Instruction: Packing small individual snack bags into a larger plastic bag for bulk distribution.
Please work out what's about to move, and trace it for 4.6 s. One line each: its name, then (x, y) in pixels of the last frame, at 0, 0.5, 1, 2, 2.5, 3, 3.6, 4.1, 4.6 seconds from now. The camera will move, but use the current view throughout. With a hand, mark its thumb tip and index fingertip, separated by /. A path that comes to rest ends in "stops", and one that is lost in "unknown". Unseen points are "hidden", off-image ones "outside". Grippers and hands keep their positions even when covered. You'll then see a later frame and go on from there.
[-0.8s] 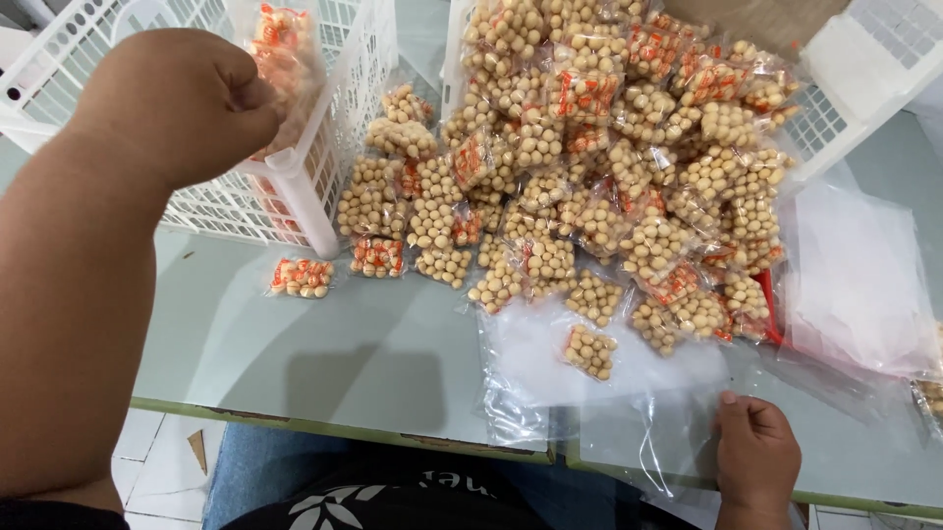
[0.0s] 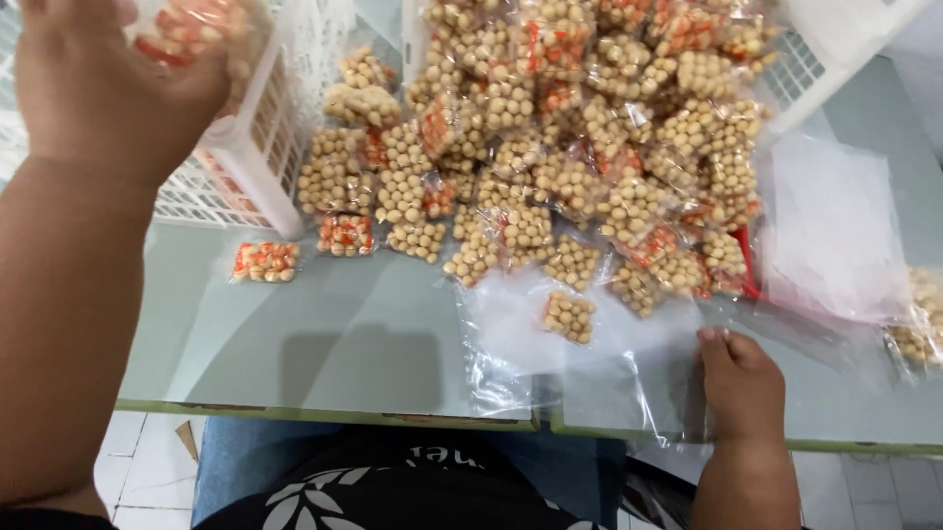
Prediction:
large clear plastic bag: (631, 361) (737, 313) (828, 367) (576, 312) (527, 278) (280, 290) outside (283, 302) (276, 292)
small snack packet with orange label: (471, 258) (471, 258) (471, 258) (471, 258) (471, 258) (471, 258) (471, 268) (450, 282) (455, 293)
small packet of round beige snacks: (569, 317) (618, 333) (629, 341) stops
left hand: (204, 53)/(138, 2) (223, 64)/outside (196, 182)/(146, 98) (294, 444)/(269, 452) (393, 378)/(369, 331) (228, 220)/(125, 144) (6, 277)/outside (347, 334)/(354, 329) (395, 348)/(365, 346)
right hand: (708, 332)/(706, 361) (882, 253)/(869, 243) (767, 302)/(901, 327) (615, 232)/(615, 241) (573, 193)/(583, 193) (453, 281)/(470, 279) (472, 294)/(473, 251) (479, 305)/(454, 276) (457, 313)/(452, 271)

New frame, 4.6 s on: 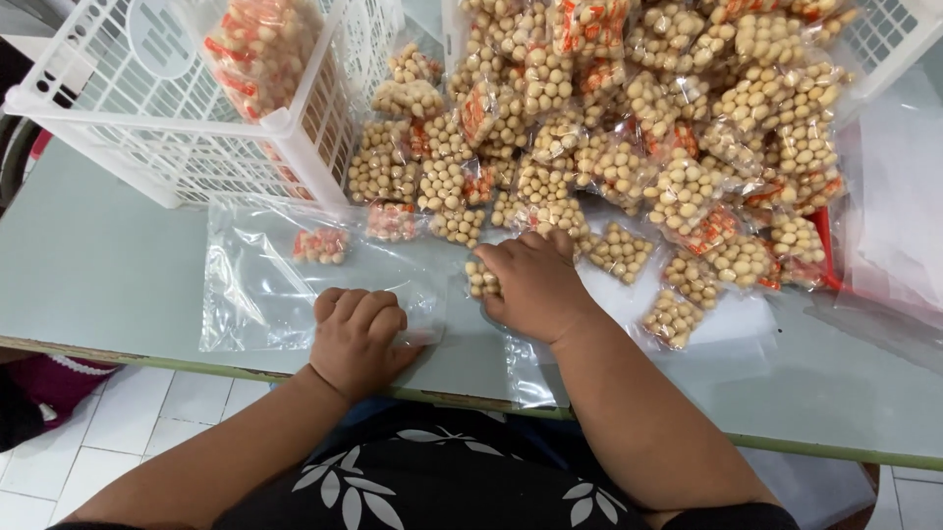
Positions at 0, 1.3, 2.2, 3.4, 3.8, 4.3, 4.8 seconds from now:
large clear plastic bag: (317, 272) (311, 285) (338, 291) (529, 146) (439, 183) (457, 191) (476, 193)
small snack packet with orange label: (483, 277) (458, 319) (455, 312) (505, 239) (454, 281) (450, 234) (463, 234)
left hand: (425, 329)/(397, 326) (416, 346)/(408, 325) (438, 326)/(448, 276) (367, 214)/(411, 171) (386, 185)/(392, 182) (426, 209)/(439, 199) (454, 251)/(464, 209)
right hand: (486, 297)/(482, 256) (465, 336)/(454, 323) (451, 336)/(451, 311) (515, 277)/(505, 264) (486, 314)/(445, 300) (479, 285)/(462, 244) (465, 263)/(465, 216)

